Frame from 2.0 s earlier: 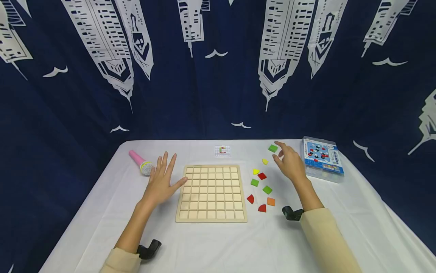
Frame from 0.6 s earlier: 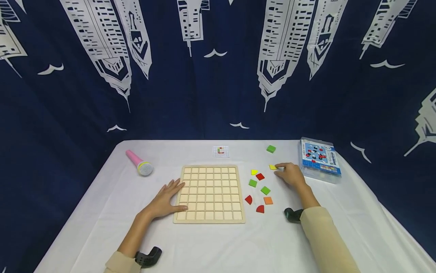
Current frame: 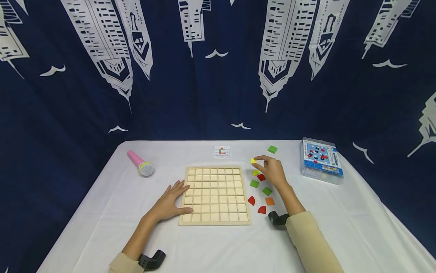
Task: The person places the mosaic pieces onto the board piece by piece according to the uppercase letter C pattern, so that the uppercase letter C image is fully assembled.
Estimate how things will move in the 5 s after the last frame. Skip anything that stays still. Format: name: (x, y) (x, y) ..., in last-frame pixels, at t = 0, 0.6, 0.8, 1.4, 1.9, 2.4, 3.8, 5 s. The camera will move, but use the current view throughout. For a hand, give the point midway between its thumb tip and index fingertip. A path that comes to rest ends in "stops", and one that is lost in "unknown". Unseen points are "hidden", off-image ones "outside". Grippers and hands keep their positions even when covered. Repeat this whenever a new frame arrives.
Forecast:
yellow quarter-circle tile: (253, 161) (224, 178) stops
red square tile: (261, 177) (261, 177) (261, 177) (261, 177) (262, 176) (232, 172) (218, 179) (218, 179)
yellow quarter-circle tile: (255, 173) (255, 173) (255, 173) (255, 173) (255, 173) hidden (258, 171) (214, 174)
right hand: (258, 163) (228, 178) (228, 177) (245, 172) (270, 177) (239, 172) (266, 170) (220, 174)

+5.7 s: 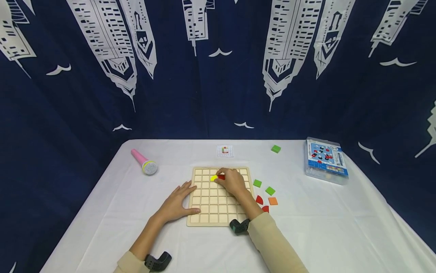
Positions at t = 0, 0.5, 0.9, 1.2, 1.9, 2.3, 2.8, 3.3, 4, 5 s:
green square tile: (257, 183) (257, 183) (258, 182) (247, 175) (213, 184) stops
green square tile: (270, 191) (270, 191) (270, 191) (270, 191) (270, 191) (270, 191) (271, 188) (249, 181) (213, 192) (214, 192)
right hand: (220, 177) (258, 176) (265, 183) (253, 177) (219, 184) (238, 180) (278, 189) (255, 182) (219, 192) (267, 206)

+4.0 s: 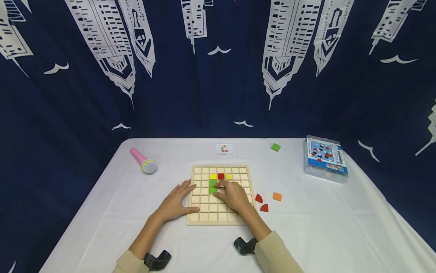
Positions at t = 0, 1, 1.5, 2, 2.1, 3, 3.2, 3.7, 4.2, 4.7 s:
red quarter-circle tile: (264, 208) (264, 208) (265, 206) (261, 203) (252, 200) (213, 197) stops
orange square tile: (277, 196) (277, 196) (277, 196) (277, 196) (277, 196) (277, 196) (277, 196) (274, 195) (272, 194) (229, 194)
right hand: (218, 191) (267, 204) (269, 208) (266, 205) (257, 203) (219, 198) (223, 197) (271, 193) (275, 194) (234, 195)

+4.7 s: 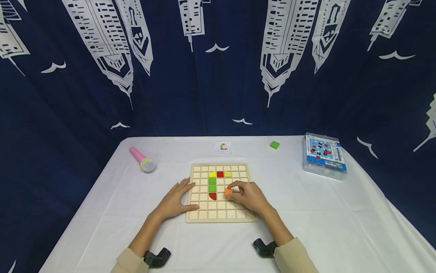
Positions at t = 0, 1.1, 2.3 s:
right hand: (233, 192) (245, 192) (250, 192)

